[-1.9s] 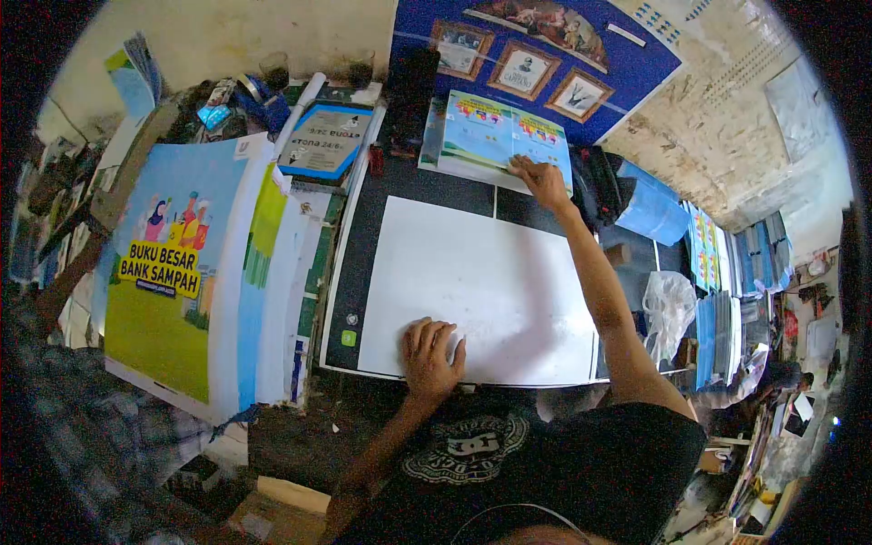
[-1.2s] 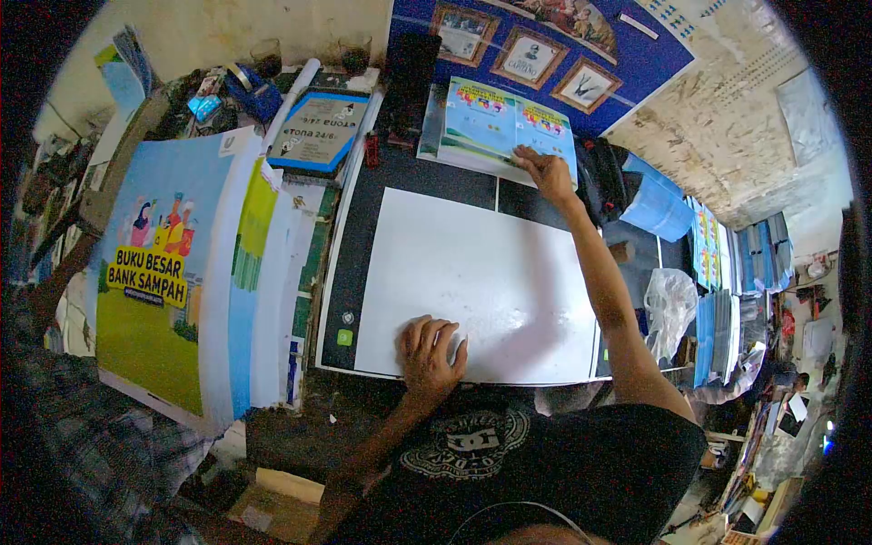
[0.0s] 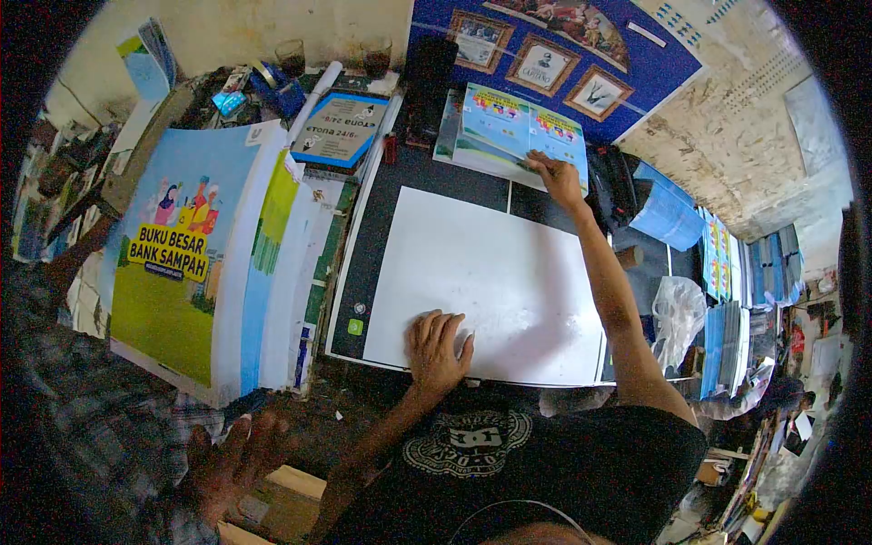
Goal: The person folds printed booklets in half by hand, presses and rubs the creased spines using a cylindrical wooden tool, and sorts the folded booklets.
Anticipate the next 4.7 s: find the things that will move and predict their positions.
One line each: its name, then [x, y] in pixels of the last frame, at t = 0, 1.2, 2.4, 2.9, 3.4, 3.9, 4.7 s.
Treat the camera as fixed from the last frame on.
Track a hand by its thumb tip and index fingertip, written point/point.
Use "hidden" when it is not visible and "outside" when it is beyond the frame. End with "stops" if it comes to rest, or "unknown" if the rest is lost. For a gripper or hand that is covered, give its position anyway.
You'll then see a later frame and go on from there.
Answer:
light blue printed booklet with white inner pages: [526, 134] [560, 148] [570, 271] [537, 232] [502, 256] [580, 262] [542, 333]
left hand: [468, 337]/[459, 317] [493, 258]/[431, 226] [512, 314]/[499, 297] [535, 321]/[467, 273] [547, 312]/[497, 277] [548, 316]/[532, 257] [526, 356]/[515, 339]
right hand: [534, 163]/[531, 158] [654, 175]/[639, 161] [574, 283]/[573, 278] [557, 296]/[536, 270] [599, 358]/[554, 277] [585, 318]/[560, 281] [584, 318]/[587, 304]

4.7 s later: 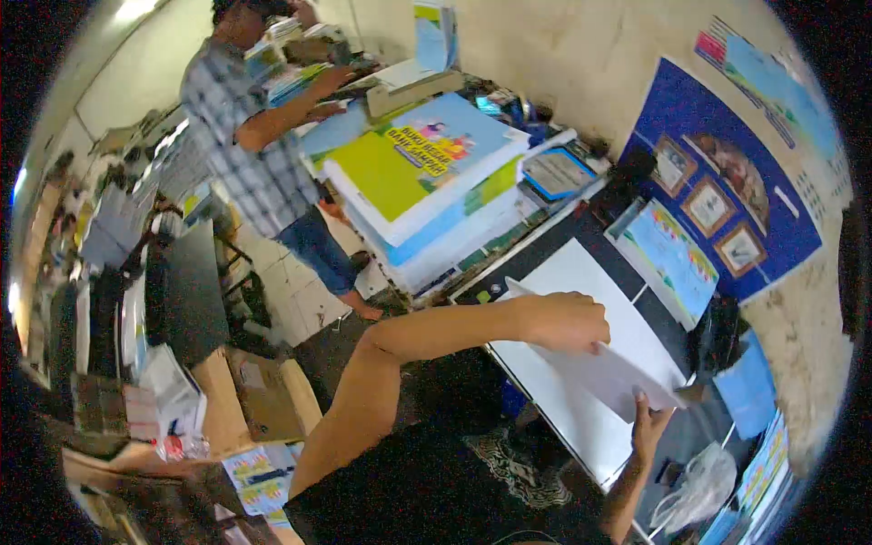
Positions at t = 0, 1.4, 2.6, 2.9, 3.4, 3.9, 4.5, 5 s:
light blue printed booklet with white inner pages: [606, 365] [595, 349] [579, 380] stops
left hand: [589, 355]/[589, 343] [553, 337]/[546, 323] [537, 367]/[527, 358] [488, 357]/[498, 322] [508, 346]/[521, 341] stops
right hand: [639, 393]/[647, 389] [616, 389]/[621, 390] [623, 425]/[623, 406] [629, 421]/[628, 401] [623, 420]/[625, 403] [625, 418]/[629, 395] [622, 421]/[624, 402] [624, 417]/[623, 402]

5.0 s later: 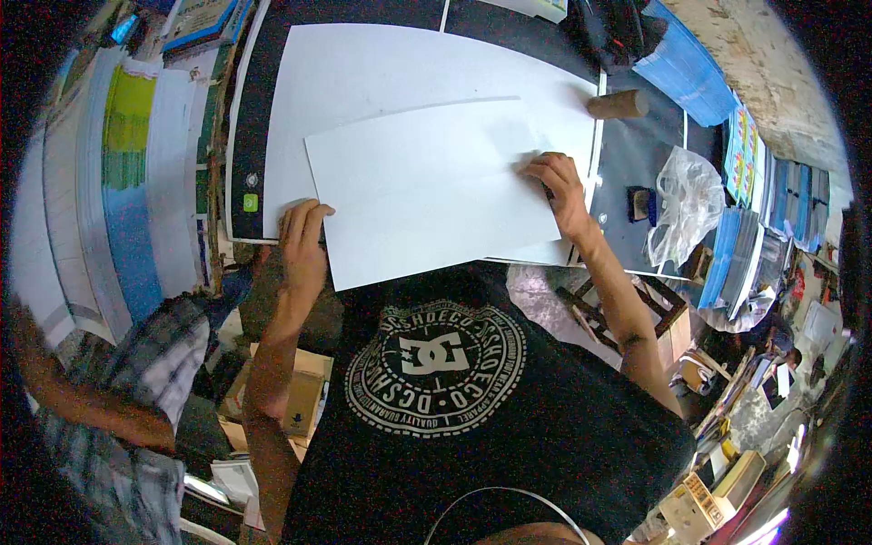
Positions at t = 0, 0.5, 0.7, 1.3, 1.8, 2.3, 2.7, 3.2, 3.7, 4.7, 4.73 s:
light blue printed booklet with white inner pages: [431, 188] [432, 188] [435, 184] [434, 157] [435, 156] [401, 142] [398, 142] [409, 149] [388, 150] [412, 148] [414, 147]
left hand: [316, 229]/[327, 209] [321, 228]/[327, 208] [334, 231]/[330, 207] [346, 200]/[310, 217] [344, 198]/[330, 192] [347, 191]/[334, 186] [351, 193]/[334, 196] [313, 163]/[279, 147] [443, 218]/[389, 157] [369, 125]/[358, 106] [370, 124]/[359, 106]
right hand: [539, 188]/[525, 168] [531, 193]/[528, 169] [528, 194]/[526, 168] [509, 161]/[525, 128] [519, 177]/[585, 103] [343, 148]/[364, 84] [347, 144]/[363, 87] [352, 147]/[361, 96] [355, 140]/[360, 93] [420, 125]/[437, 78] [420, 125]/[438, 78]

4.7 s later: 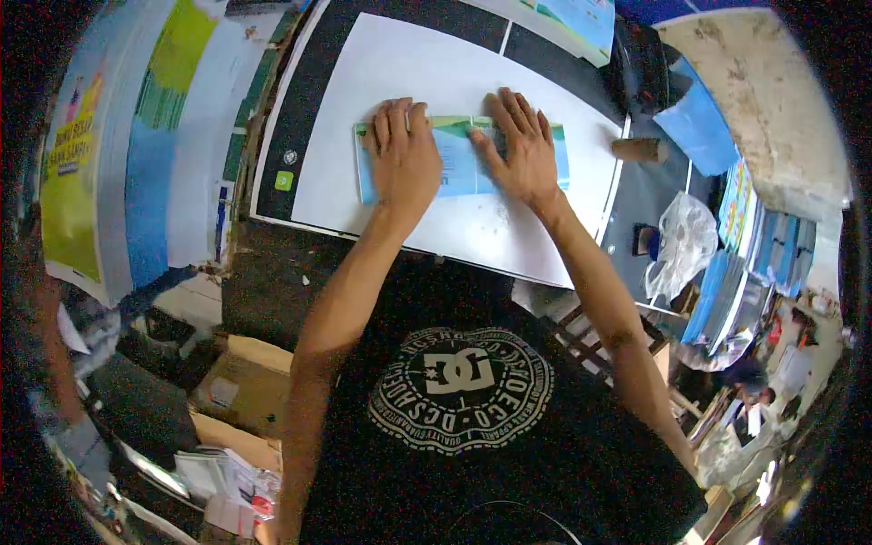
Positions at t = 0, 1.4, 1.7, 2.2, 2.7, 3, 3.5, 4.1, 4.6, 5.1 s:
light blue printed booklet with white inner pages: [466, 157] [505, 160] [507, 161] [494, 160] [495, 165] [489, 165] [494, 161] [573, 169] [472, 147] [486, 150]
left hand: [428, 126]/[421, 106] [488, 141]/[472, 114] [504, 148]/[486, 117] [500, 155]/[483, 123] [500, 155]/[489, 125] [494, 161]/[488, 127] [505, 153]/[493, 128] [567, 109]/[528, 60] [475, 140]/[451, 116] [489, 135]/[467, 110]
right hand: [477, 137]/[497, 97] [508, 151]/[522, 123] [507, 153]/[519, 125] [597, 228]/[626, 147] [522, 172]/[555, 109] [514, 147]/[571, 114] [558, 245]/[610, 156] [584, 158]/[578, 103] [573, 223]/[580, 123] [561, 173]/[584, 102]

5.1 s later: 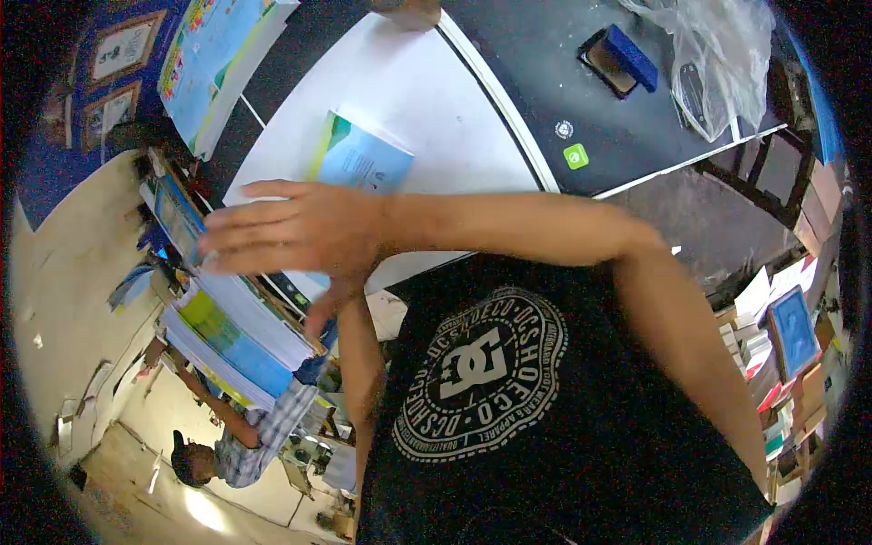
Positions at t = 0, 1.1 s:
left hand: [316, 207]/[297, 202] [328, 194]/[304, 192]

